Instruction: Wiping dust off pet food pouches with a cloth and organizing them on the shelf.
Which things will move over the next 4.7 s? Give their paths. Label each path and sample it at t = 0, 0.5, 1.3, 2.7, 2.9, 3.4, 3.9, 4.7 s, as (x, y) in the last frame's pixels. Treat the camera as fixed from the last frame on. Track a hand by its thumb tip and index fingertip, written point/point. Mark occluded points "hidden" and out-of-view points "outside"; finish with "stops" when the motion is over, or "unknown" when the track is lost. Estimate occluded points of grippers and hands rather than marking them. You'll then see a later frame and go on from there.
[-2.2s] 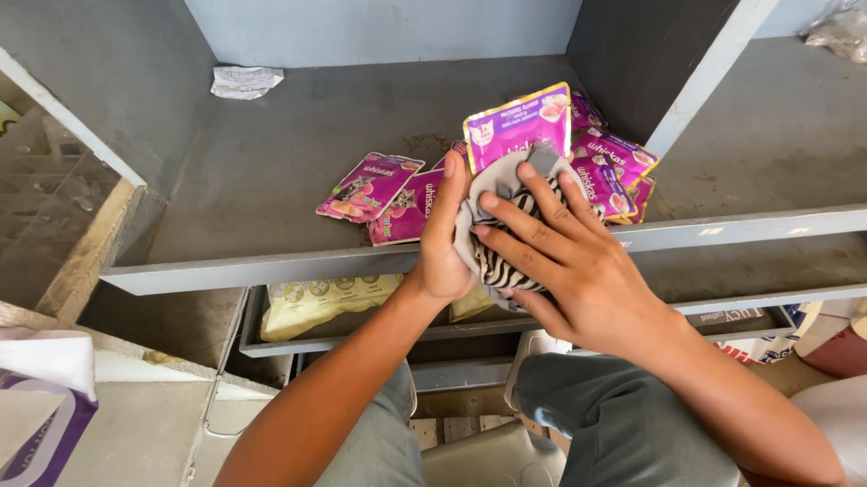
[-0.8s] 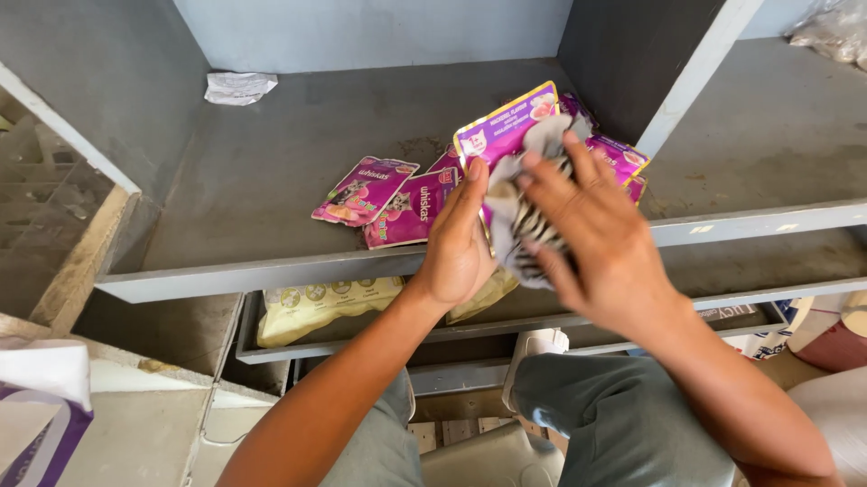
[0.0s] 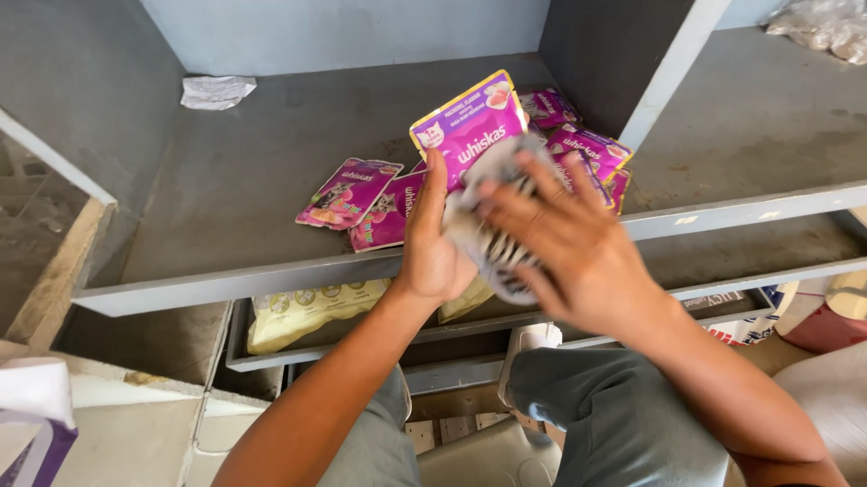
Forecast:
grey and zebra-striped cloth: (499, 223) (496, 224) (490, 215) (477, 228) (508, 189) (473, 222) (481, 219) (505, 198)
purple Whiskas pouch with yellow edges: (477, 146) (483, 148) (462, 139) (421, 134) (420, 135) (432, 132) (431, 138) (435, 139)
left hand: (423, 156)/(491, 135) (425, 154)/(498, 143) (398, 141)/(474, 119) (358, 134)/(430, 82) (358, 131)/(438, 86) (370, 133)/(452, 96) (373, 134)/(455, 94) (384, 133)/(464, 94)
right hand: (509, 264)/(493, 212) (498, 275)/(473, 221) (497, 271)/(472, 216) (502, 267)/(472, 215) (515, 240)/(495, 187) (500, 264)/(465, 214) (495, 278)/(463, 229) (515, 236)/(491, 185)

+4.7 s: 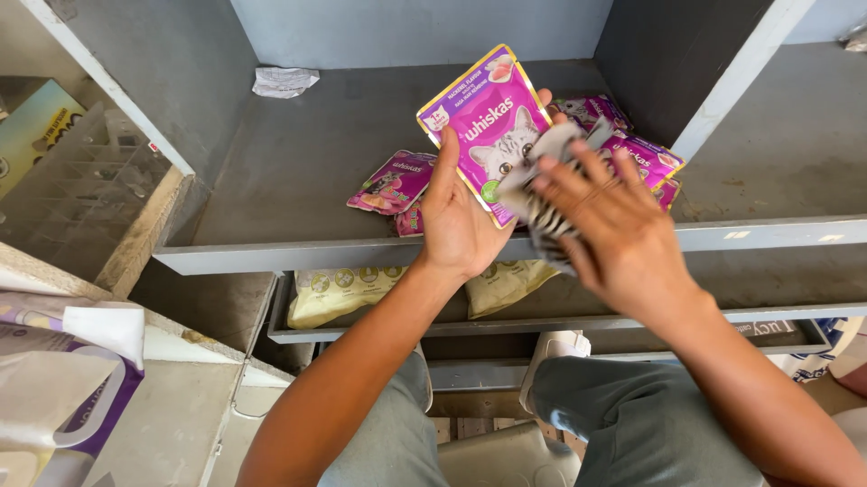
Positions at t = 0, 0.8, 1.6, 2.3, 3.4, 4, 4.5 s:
grey and zebra-striped cloth: (553, 196) (562, 188) (538, 212) (539, 209) (523, 232) (601, 158) (540, 206)
purple Whiskas pouch with yellow edges: (489, 133) (545, 132) (543, 140) (525, 131) (494, 129) (504, 147) (565, 140)
left hand: (442, 124)/(522, 90) (473, 141)/(558, 122) (462, 146)/(550, 140) (460, 141)/(530, 123) (444, 127)/(512, 101) (469, 136)/(514, 111) (481, 156)/(561, 138)
right hand: (560, 236)/(541, 182) (558, 241)/(547, 179) (536, 269)/(524, 210) (544, 248)/(530, 199) (524, 280)/(503, 224) (589, 212)/(588, 152) (540, 246)/(533, 179)

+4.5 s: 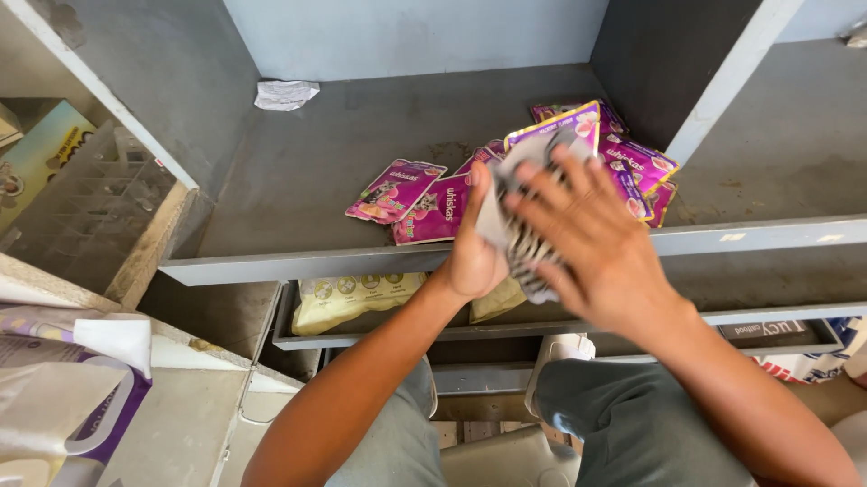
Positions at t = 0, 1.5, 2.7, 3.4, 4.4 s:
grey and zebra-striped cloth: (531, 216) (585, 198) (553, 206) (534, 223) (545, 209)
purple Whiskas pouch with yellow edges: (555, 152) (543, 145) (555, 153) (548, 152) (532, 151)
left hand: (473, 169)/(551, 150) (517, 165)/(522, 115) (477, 177)/(551, 145) (487, 178)/(542, 150) (465, 159)/(539, 143)
right hand: (532, 256)/(523, 191) (557, 202)/(570, 166) (528, 240)/(539, 166) (523, 251)/(524, 177) (533, 230)/(539, 166)

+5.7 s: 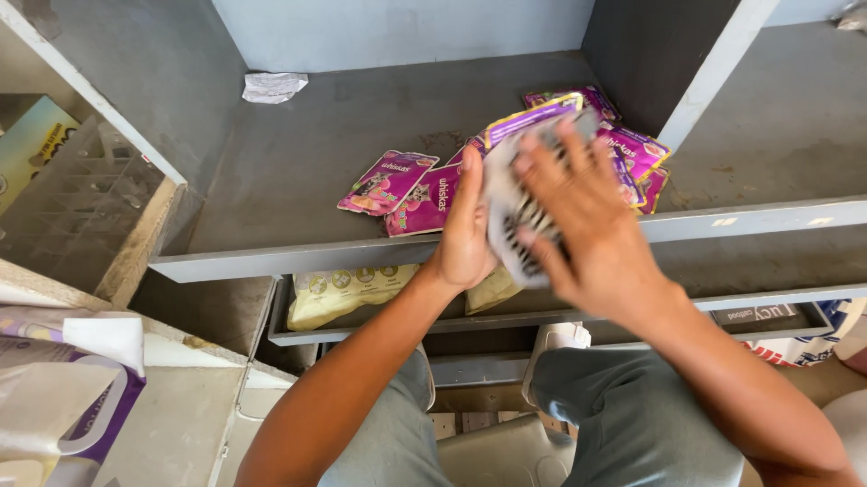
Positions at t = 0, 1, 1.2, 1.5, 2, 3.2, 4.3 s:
grey and zebra-striped cloth: (531, 203) (510, 216) (524, 204) (528, 201) (522, 209) (506, 217) (531, 209)
purple Whiskas pouch with yellow edges: (536, 141) (529, 144) (504, 128) (499, 138) (475, 129) (490, 121) (516, 132)
left hand: (457, 154)/(544, 137) (442, 151)/(539, 150) (434, 146)/(509, 115) (466, 143)/(524, 118) (422, 126)/(493, 86) (427, 122)/(507, 88) (437, 142)/(529, 138)
right hand: (522, 240)/(518, 171) (511, 255)/(506, 184) (520, 260)/(510, 198) (527, 249)/(515, 184) (527, 249)/(507, 188) (527, 258)/(501, 197) (518, 238)/(517, 166)

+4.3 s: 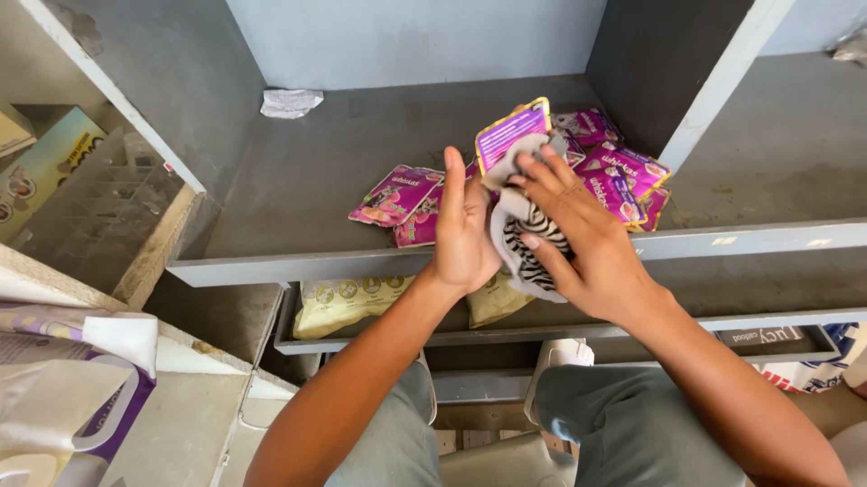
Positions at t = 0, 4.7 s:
grey and zebra-striped cloth: (531, 223) (705, 140)
left hand: (443, 159)/(530, 157) outside
right hand: (518, 251)/(518, 182) (785, 106)/(737, 86)

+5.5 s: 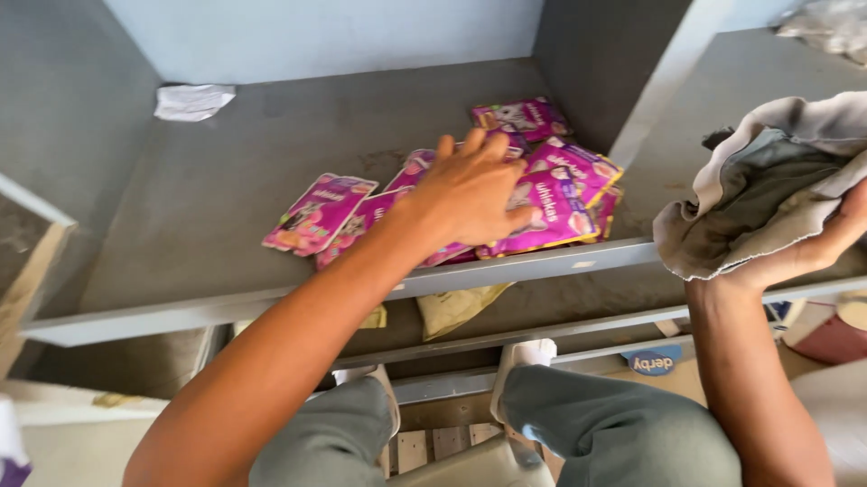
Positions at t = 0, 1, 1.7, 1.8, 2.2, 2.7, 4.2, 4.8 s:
grey and zebra-striped cloth: (765, 189) (502, 166) (421, 235) (431, 212) (431, 219) (428, 222) (436, 224) (436, 228)
purple Whiskas pouch with yellow edges: (485, 165) (441, 137) (450, 157) (441, 163) (404, 186) (397, 186) (405, 182) (405, 184)
left hand: (533, 217)/(516, 176) (439, 159)/(452, 133) (338, 192)/(434, 168) (336, 194)/(434, 163) (335, 209)/(427, 169) (340, 209)/(429, 170) (333, 204)/(432, 176) (331, 209)/(428, 175)
right hand: (840, 189)/(799, 157) (505, 214)/(547, 153) (423, 279)/(402, 214) (425, 271)/(406, 207) (423, 259)/(421, 196) (421, 276)/(409, 208) (429, 275)/(413, 209) (428, 274)/(415, 207)

